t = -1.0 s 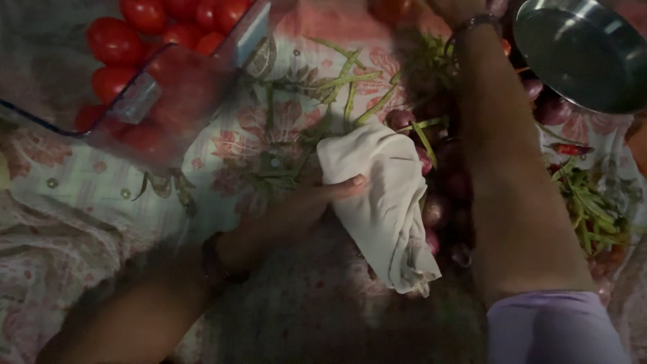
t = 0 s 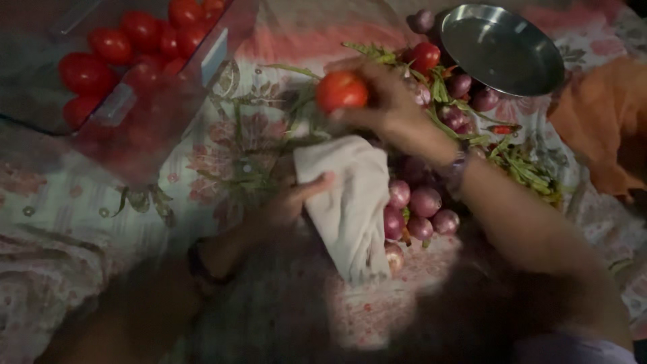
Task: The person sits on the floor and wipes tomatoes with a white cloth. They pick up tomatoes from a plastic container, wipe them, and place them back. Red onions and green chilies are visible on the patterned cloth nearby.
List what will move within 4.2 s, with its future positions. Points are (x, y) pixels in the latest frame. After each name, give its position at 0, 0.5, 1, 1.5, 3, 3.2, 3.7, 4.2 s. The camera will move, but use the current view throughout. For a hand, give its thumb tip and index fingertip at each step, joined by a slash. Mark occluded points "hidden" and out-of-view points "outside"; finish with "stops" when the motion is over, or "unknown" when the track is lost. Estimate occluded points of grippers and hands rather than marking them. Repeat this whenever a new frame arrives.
white cloth: (349, 200) (360, 194) (368, 204) (356, 190) (337, 135) (338, 134) (386, 113) (405, 135)
round red tomato: (342, 93) (394, 117) (349, 169) (341, 148) (353, 168) (358, 171) (366, 163) (384, 168)
left hand: (334, 178)/(351, 160) (334, 169)/(347, 148) (346, 189)/(350, 156) (348, 177)/(330, 117) (376, 187)/(369, 157) (381, 187)/(375, 160) (390, 184)/(364, 142) (403, 207)/(386, 144)
right hand: (341, 122)/(336, 81) (416, 104)/(380, 96) (364, 158)/(355, 122) (368, 162)/(342, 154) (366, 156)/(353, 148) (365, 167)/(349, 152) (412, 99)/(398, 88) (396, 115)/(386, 118)

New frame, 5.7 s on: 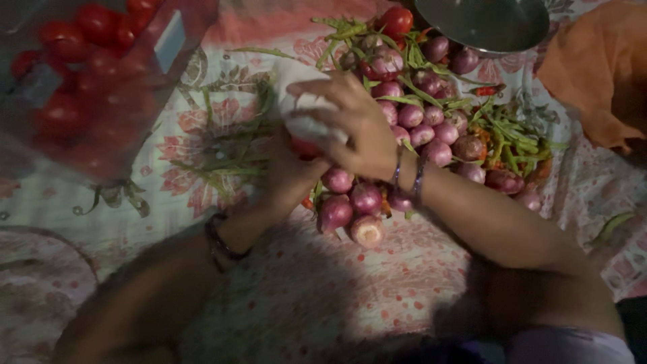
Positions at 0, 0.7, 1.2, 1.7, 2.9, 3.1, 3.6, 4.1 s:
white cloth: (306, 101) (335, 63) (336, 75) (333, 72) (342, 66) (339, 63) (350, 53) (356, 50)
round red tomato: (307, 142) hidden hidden hidden hidden hidden (332, 87) (334, 83)
left hand: (334, 157)/(314, 119) (351, 85)/(343, 50) (343, 101)/(335, 71) (357, 103)/(342, 71) (347, 106)/(349, 77) (342, 108)/(342, 88) (348, 109)/(345, 76) (345, 111)/(342, 67)
right hand: (325, 143)/(295, 124) (337, 114)/(315, 85) (336, 116)/(315, 94) (335, 111)/(319, 87) (346, 103)/(331, 78) (344, 103)/(328, 77) (348, 88)/(337, 63) (354, 88)/(342, 56)

